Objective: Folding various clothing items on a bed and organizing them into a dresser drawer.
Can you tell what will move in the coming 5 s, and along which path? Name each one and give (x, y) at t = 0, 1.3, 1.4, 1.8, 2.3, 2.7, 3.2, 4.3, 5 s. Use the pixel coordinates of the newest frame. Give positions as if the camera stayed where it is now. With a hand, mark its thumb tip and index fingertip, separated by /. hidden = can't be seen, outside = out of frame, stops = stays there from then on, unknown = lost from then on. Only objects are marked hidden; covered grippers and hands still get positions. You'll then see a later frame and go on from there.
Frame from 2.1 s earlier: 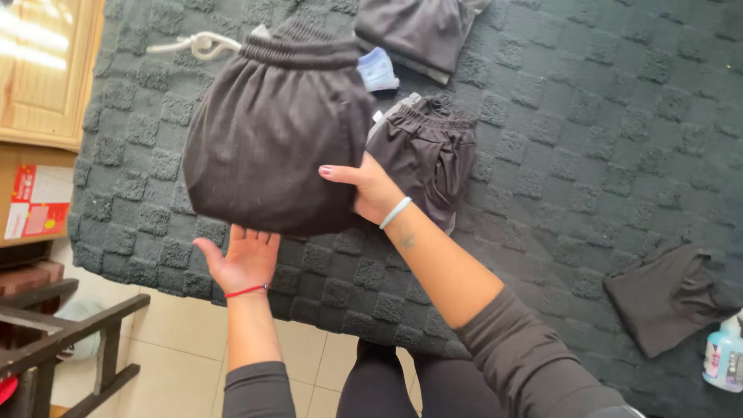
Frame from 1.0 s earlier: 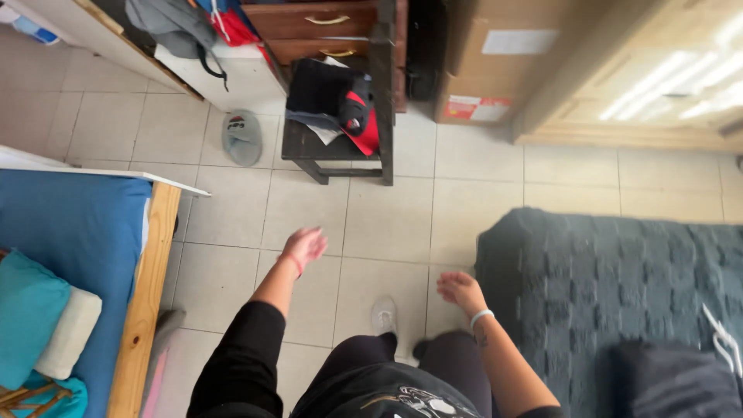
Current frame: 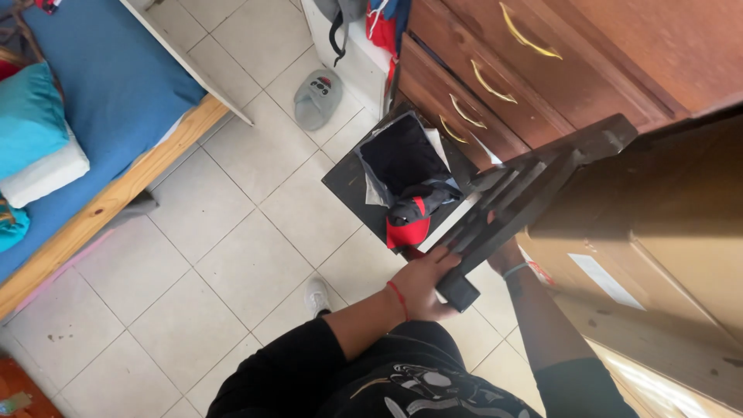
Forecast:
black wooden chair: (447, 203) (201, 236) (201, 236) (201, 236) (201, 236) (201, 236) (201, 236) hidden hidden
wooden dresser drawer: (447, 135) (447, 135) (447, 135) (447, 135) (452, 194) (423, 236) (425, 265) outside outside
left hand: (459, 304)/(461, 258) (253, 339)/(252, 326) (297, 330)/(298, 320) (389, 273)/(389, 269) (373, 249)/(370, 246) (344, 257)/(344, 259) (322, 296)/(323, 298) outside outside
right hand: (494, 209)/(481, 205) (352, 259)/(348, 255) (383, 263)/(378, 260) (426, 223)/(427, 220) (439, 230)/(435, 234) (405, 285)/(401, 287) (393, 333)/(392, 333) outside outside

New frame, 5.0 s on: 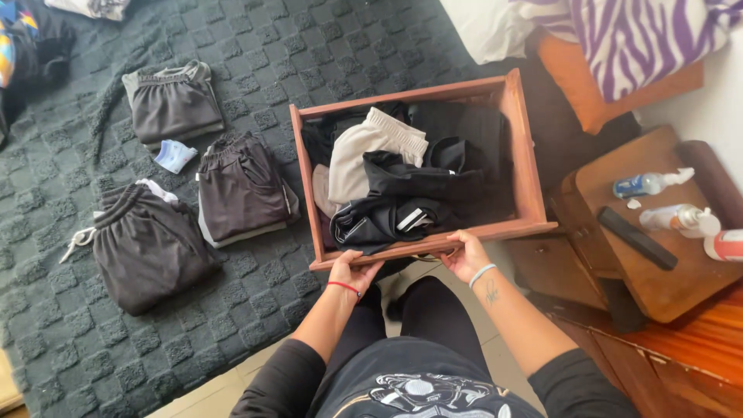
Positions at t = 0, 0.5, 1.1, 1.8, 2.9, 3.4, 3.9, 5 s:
black Adidas leggings with white stripes: (424, 183) (424, 183) (429, 182) (416, 170) (411, 138) (400, 97) (352, 34) (349, 79)
left hand: (359, 252)/(361, 251) (382, 228)/(389, 240) (389, 138)/(385, 143) (382, 150)/(361, 149) (395, 125)/(396, 95) (379, 63)/(381, 29) (324, 62)/(317, 49) (339, 94)/(334, 90)
right hand: (451, 235)/(443, 236) (447, 209)/(448, 220) (460, 118)/(456, 128) (456, 103)/(467, 84) (470, 110)/(437, 125) (435, 38)/(425, 43) (379, 29)/(381, 25) (349, 32)/(357, 29)

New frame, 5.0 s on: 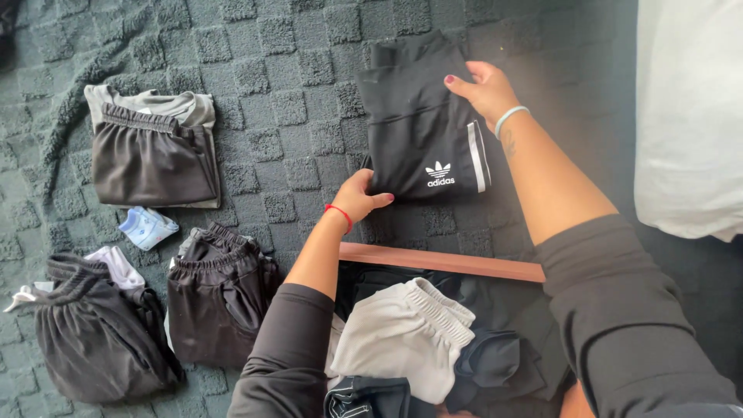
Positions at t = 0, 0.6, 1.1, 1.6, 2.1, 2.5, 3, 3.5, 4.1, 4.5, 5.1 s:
black Adidas leggings with white stripes: (424, 118) (430, 207) (443, 259) (560, 358) (441, 120) (426, 127) (437, 151) (431, 153) (431, 193) (432, 190) (438, 188)
left hand: (390, 197)/(384, 183) (367, 211)/(388, 199) (383, 217)/(358, 197) (438, 144)/(466, 157) (356, 92)/(360, 93) (366, 120)/(348, 112) (386, 150)/(393, 142) (377, 3)/(381, 23) (413, 139)/(423, 133) (439, 159)/(441, 150) (376, 179)/(387, 171)
right hand: (448, 81)/(468, 62) (483, 308)/(480, 300) (510, 359)/(490, 345) outside (502, 280)/(502, 268) (459, 249)/(455, 241) (459, 274)/(458, 265) (454, 279)/(454, 271) (459, 276)/(456, 268) (459, 276)/(456, 268) (468, 246)/(454, 231)

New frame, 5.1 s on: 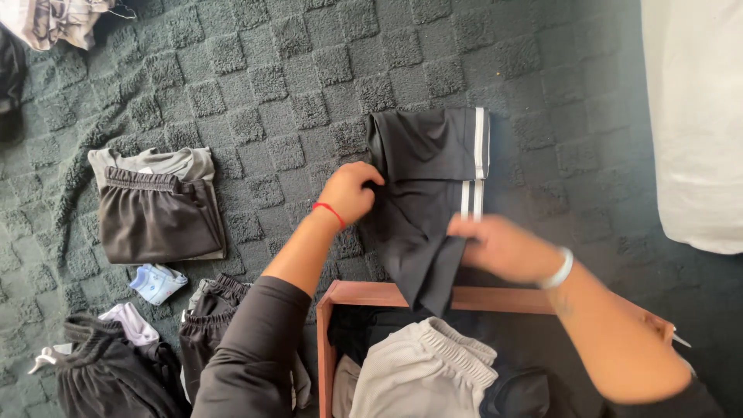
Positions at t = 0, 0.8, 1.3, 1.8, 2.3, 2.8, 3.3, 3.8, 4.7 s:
black Adidas leggings with white stripes: (427, 195) (432, 115) (491, 131) (487, 159) stops
beige ribbed shorts: (423, 372) (423, 372) (423, 372) (423, 372) (414, 344) (414, 403) (315, 222) stops
black shorts with white stitching: outside outside outside outside outside outside outside (396, 411) outside
left hand: (368, 190)/(378, 181) (373, 161)/(360, 162) (404, 170)/(392, 144) outside/(339, 403) (364, 405)/(349, 387) outside (232, 333)/(224, 326) outside outside
right hand: (455, 251)/(441, 237) (475, 144)/(496, 142) (553, 158)/(579, 124) outside outside outside (392, 345)/(409, 297) outside outside

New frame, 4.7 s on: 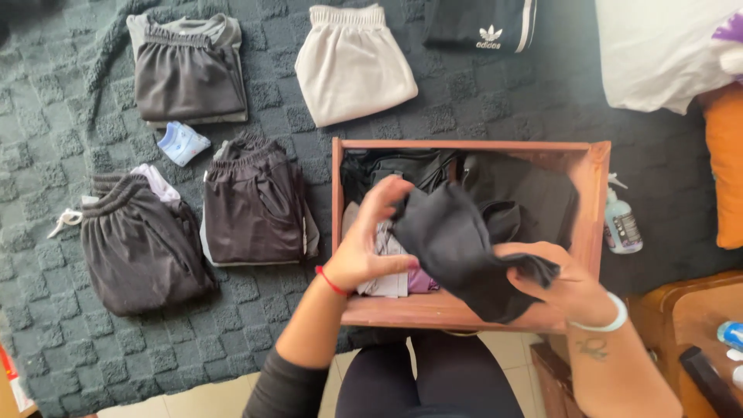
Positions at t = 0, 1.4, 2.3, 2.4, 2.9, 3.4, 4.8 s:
black shorts with white stitching: (467, 250) (485, 95) (448, 43) (399, 21) (360, 69) stops
black shorts with small white label: (506, 223) (506, 223) (506, 223) (506, 223) (506, 223) (500, 220) (480, 212)
left hand: (413, 261)/(397, 179) (444, 97)/(456, 79) (400, 62)/(397, 57) (355, 66)/(347, 54) (319, 167)/(320, 147) (393, 274)/(394, 246) (438, 231)/(423, 209)
right hand: (508, 278)/(494, 257) (502, 139)/(489, 132) (498, 49)/(510, 40) (456, 46)/(477, 33) (440, 114)/(439, 99) (505, 242)/(546, 194) (533, 201)/(528, 191)

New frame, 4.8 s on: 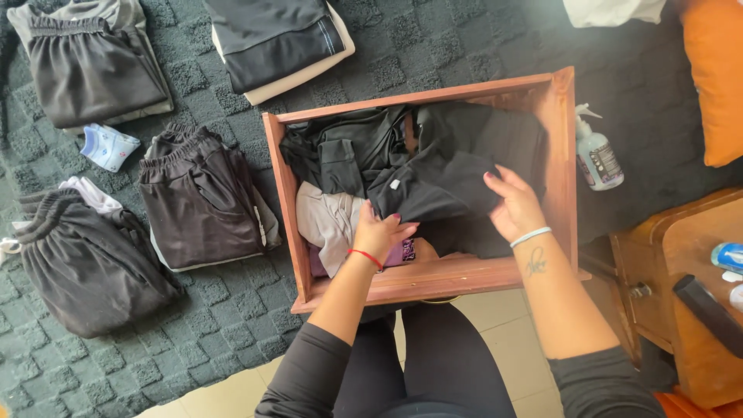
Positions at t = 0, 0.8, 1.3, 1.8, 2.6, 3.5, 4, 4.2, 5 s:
black shorts with small white label: (439, 192) (457, 182) (381, 218) outside (258, 41) stops
folded charcoal leggings: (485, 139) (485, 139) (485, 139) (485, 139) (485, 139) (452, 221) (399, 253) (371, 258) (457, 159)
left hand: (397, 219)/(379, 197) (371, 215)/(369, 214) (318, 221)/(310, 197) (172, 48)/(146, 24) (327, 185)/(323, 173) (425, 254)/(436, 235) (337, 255)/(365, 230) (335, 229)/(365, 216) (407, 174)/(397, 150)
right hand: (489, 175)/(484, 163) (560, 166)/(533, 173) (458, 173)/(418, 179) outside (548, 147)/(541, 130) (444, 304)/(447, 285) (467, 246)/(436, 209) (427, 264)/(403, 222) (535, 165)/(541, 118)

